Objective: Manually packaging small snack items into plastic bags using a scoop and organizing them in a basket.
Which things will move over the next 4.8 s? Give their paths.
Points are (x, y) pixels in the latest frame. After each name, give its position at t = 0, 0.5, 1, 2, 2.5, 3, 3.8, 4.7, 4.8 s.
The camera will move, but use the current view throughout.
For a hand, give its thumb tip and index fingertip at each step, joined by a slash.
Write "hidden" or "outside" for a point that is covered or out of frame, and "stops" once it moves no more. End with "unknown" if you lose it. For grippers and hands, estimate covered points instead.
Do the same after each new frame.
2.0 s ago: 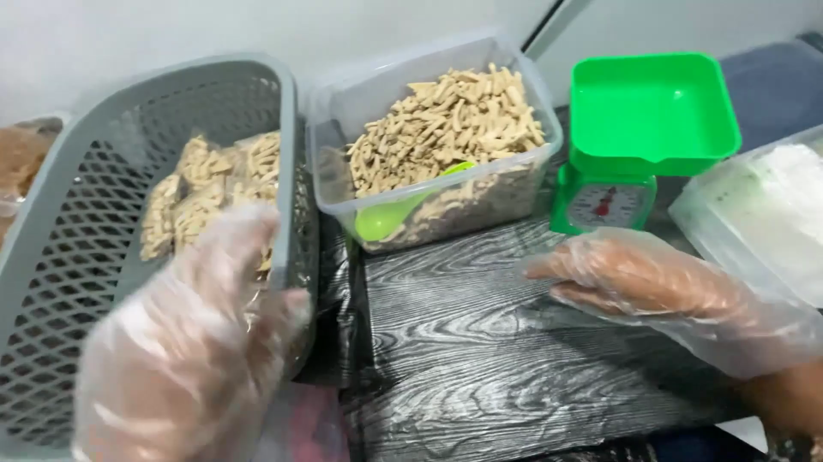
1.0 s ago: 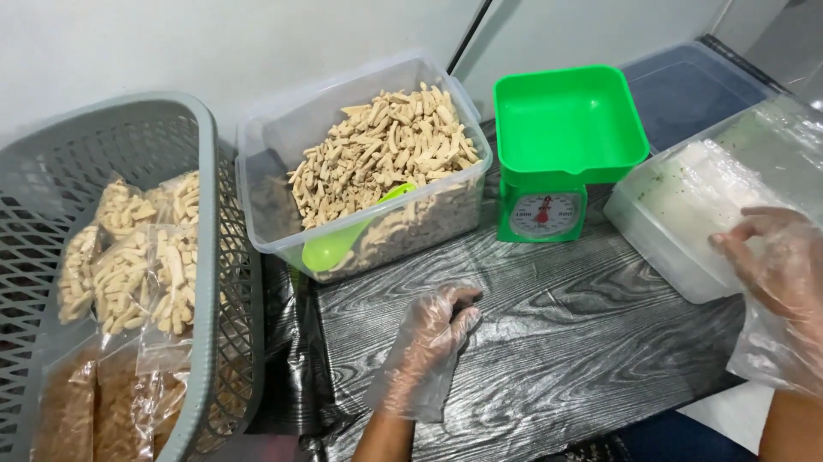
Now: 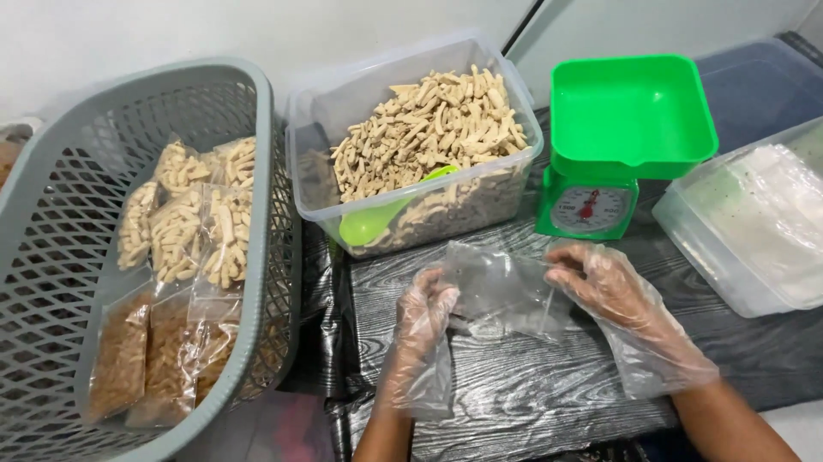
lime green plastic scoop: (387, 212) (387, 212) (387, 212) (387, 212) (387, 212) (394, 205) (402, 179) (417, 66) (413, 73)
stack of empty clear plastic bags: (502, 293) (481, 299) (454, 302) stops
clear zip bag for snack sticks: hidden hidden hidden (436, 260) (385, 226) (349, 148) (339, 142) (361, 150) (359, 150)
left hand: (465, 297)/(453, 272) (467, 305)/(442, 257) (500, 355)/(486, 255) (458, 297)/(422, 219) (426, 232)/(360, 175) (382, 138)/(319, 91) (384, 135)/(314, 90) (371, 140)/(339, 101) (358, 135)/(335, 102)
right hand: (554, 269)/(549, 258) (523, 285)/(521, 278) (509, 274)/(507, 260) (449, 246)/(419, 243) (415, 172)/(399, 179) (412, 180)/(396, 168) (392, 162)/(378, 152) (463, 46)/(452, 42) (452, 54)/(441, 44)

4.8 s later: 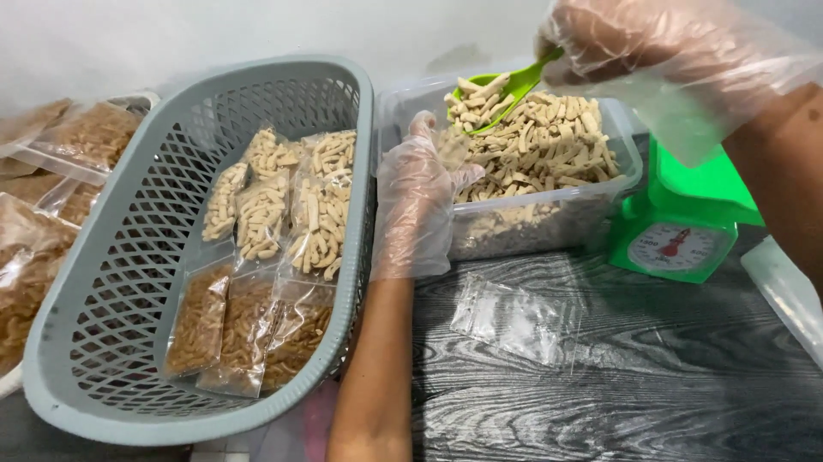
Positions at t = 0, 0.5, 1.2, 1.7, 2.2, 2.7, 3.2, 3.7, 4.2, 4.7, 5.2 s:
lime green plastic scoop: (509, 90) (447, 110) (467, 144) (475, 194) (518, 157) (502, 90) (446, 97) (484, 75) (461, 186) (485, 189) (485, 189)
clear zip bag for snack sticks: (450, 159) (451, 157) (438, 153) (437, 153) (440, 153) (451, 156) (450, 154) (442, 148) stops
left hand: (455, 146)/(432, 110) (453, 156)/(433, 114) (464, 145)/(427, 115) (483, 147)/(423, 111) (475, 140)/(416, 104) (482, 161)/(432, 111) (481, 156)/(433, 123) (471, 144)/(425, 113) (481, 143)/(419, 104) (475, 144)/(421, 105) (473, 147)/(419, 107)
right hand: (560, 76)/(548, 65) (501, 79)/(533, 111) (512, 133)/(508, 150) (493, 173)/(488, 179) (565, 133)/(548, 132) (550, 72)/(534, 65) (476, 88)/(530, 111) (524, 44)/(556, 73) (484, 165)/(489, 176) (502, 175)/(487, 171) (521, 163)/(506, 165)

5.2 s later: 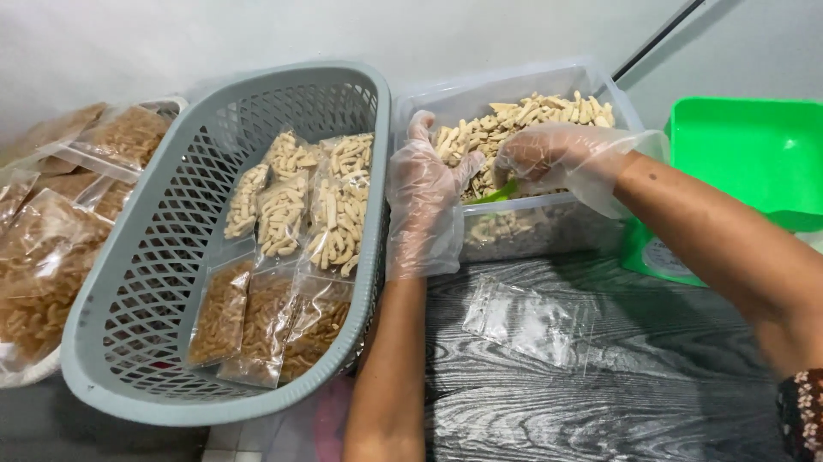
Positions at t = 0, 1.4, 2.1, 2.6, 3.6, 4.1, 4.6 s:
lime green plastic scoop: (496, 194) (478, 83) (501, 194) (501, 194) (501, 194) (501, 194) (474, 201)
clear zip bag for snack sticks: (451, 150) (455, 153) (460, 156) (467, 136) (460, 154) (438, 148) (445, 148)
left hand: (485, 152)/(433, 113) (485, 150)/(432, 114) (495, 161)/(440, 107) (513, 178)/(423, 85) (431, 131)/(443, 115) (465, 143)/(406, 97) (475, 146)/(410, 95)
right hand: (532, 169)/(517, 170) (520, 93)/(551, 116) (457, 134)/(460, 131) (488, 93)/(519, 103) (465, 124)/(471, 136) (473, 115)/(467, 105) (486, 195)/(485, 200)

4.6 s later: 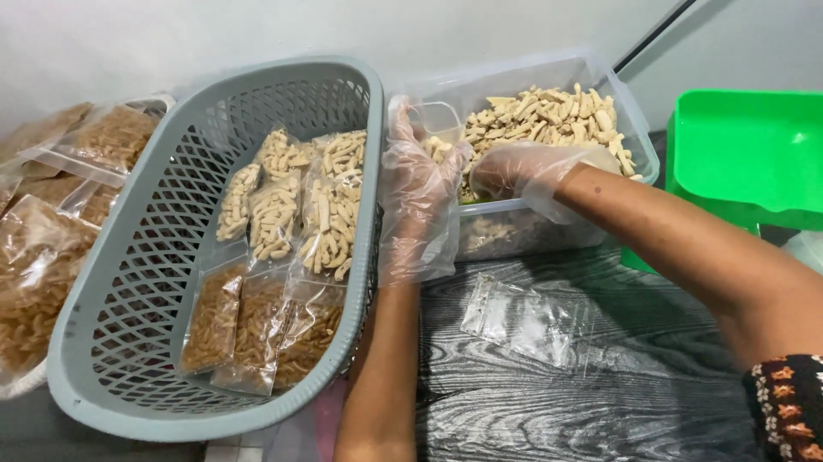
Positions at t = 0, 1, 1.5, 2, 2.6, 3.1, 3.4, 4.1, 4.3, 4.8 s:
lime green plastic scoop: (473, 199) (503, 177) (530, 71) (490, 64) (486, 186) (459, 211) stops
clear zip bag for snack sticks: (441, 148) (444, 150) (455, 153) (457, 138) (452, 136) (453, 141) (466, 137) (495, 135) (506, 145) (492, 181)
left hand: (473, 146)/(404, 93) (469, 146)/(407, 96) (462, 153)/(413, 98) (475, 154)/(411, 101) (478, 149)/(418, 95) (484, 138)/(418, 91) (505, 167)/(447, 83) (535, 169)/(509, 112) (529, 197)/(513, 97) (490, 200)/(469, 141)
right hand: (485, 192)/(484, 197) (553, 139)/(515, 144) (585, 67)/(580, 31) (572, 41)/(592, 47) (517, 181)/(507, 174) (461, 128)/(465, 134) (484, 106)/(485, 104) (520, 84)/(491, 87) (527, 96)/(502, 85) (519, 24)/(509, 32)

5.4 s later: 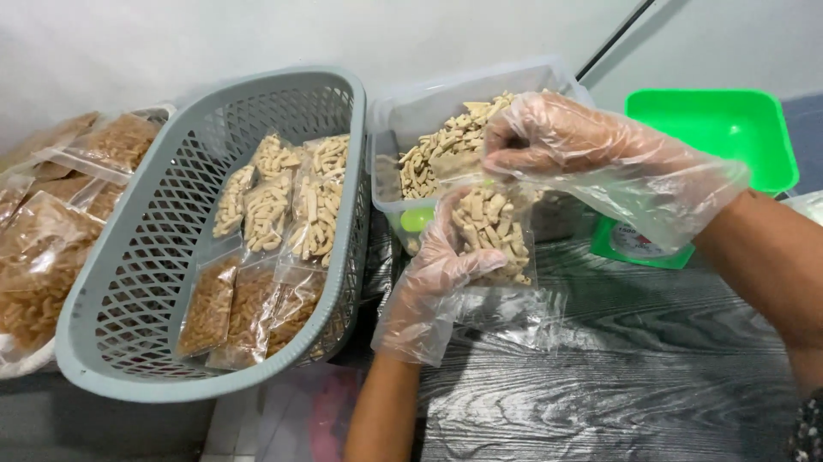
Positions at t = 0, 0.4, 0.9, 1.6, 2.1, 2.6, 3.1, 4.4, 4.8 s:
clear zip bag for snack sticks: (489, 225) (573, 170) (626, 163) (694, 154) (694, 154) (710, 125) (615, 211) (529, 310) (529, 310)
left hand: (501, 255)/(478, 188) (553, 256)/(531, 175) (567, 271)/(552, 225) (563, 306)/(558, 278) (552, 308)/(549, 283) (554, 306)/(551, 283) (519, 276)/(517, 250) (526, 267)/(530, 271) (528, 262)/(533, 263)
right hand: (490, 163)/(501, 173) (635, 126)/(625, 131) unknown

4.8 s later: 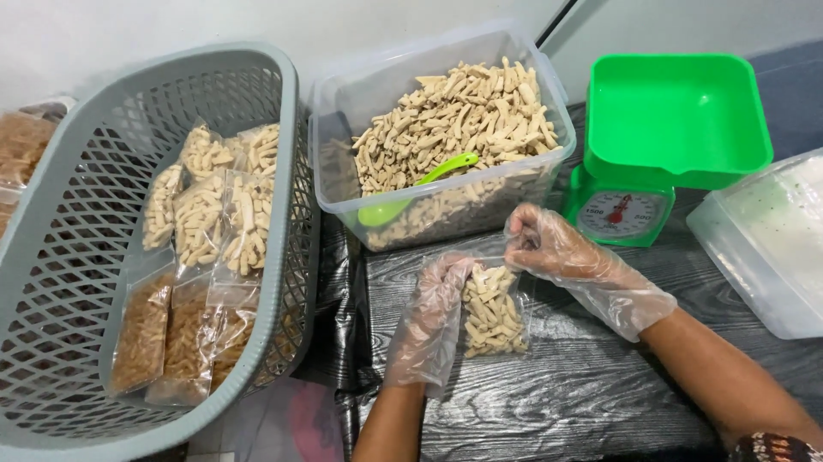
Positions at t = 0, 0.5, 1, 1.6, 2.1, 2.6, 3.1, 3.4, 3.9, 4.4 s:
clear zip bag for snack sticks: (492, 303) (504, 306) (501, 317) (493, 294) (387, 130) (154, 121) (128, 179) stops
left hand: (485, 259)/(491, 259) (486, 268)/(492, 256) (508, 290)/(494, 260) (501, 308)/(480, 248) (460, 281)/(453, 256) (456, 296)/(458, 262) (446, 277)/(447, 258) (433, 272)/(432, 261) (513, 342)/(485, 265) (535, 373)/(504, 253)
right hand: (508, 265)/(507, 237) (506, 263)/(509, 239) (506, 271)/(503, 244) (511, 246)/(510, 258) (429, 35)/(436, 52) (137, 106)/(157, 138) (252, 192)/(246, 192) (488, 276)/(470, 257) (523, 323)/(505, 262) (518, 278)/(504, 239)

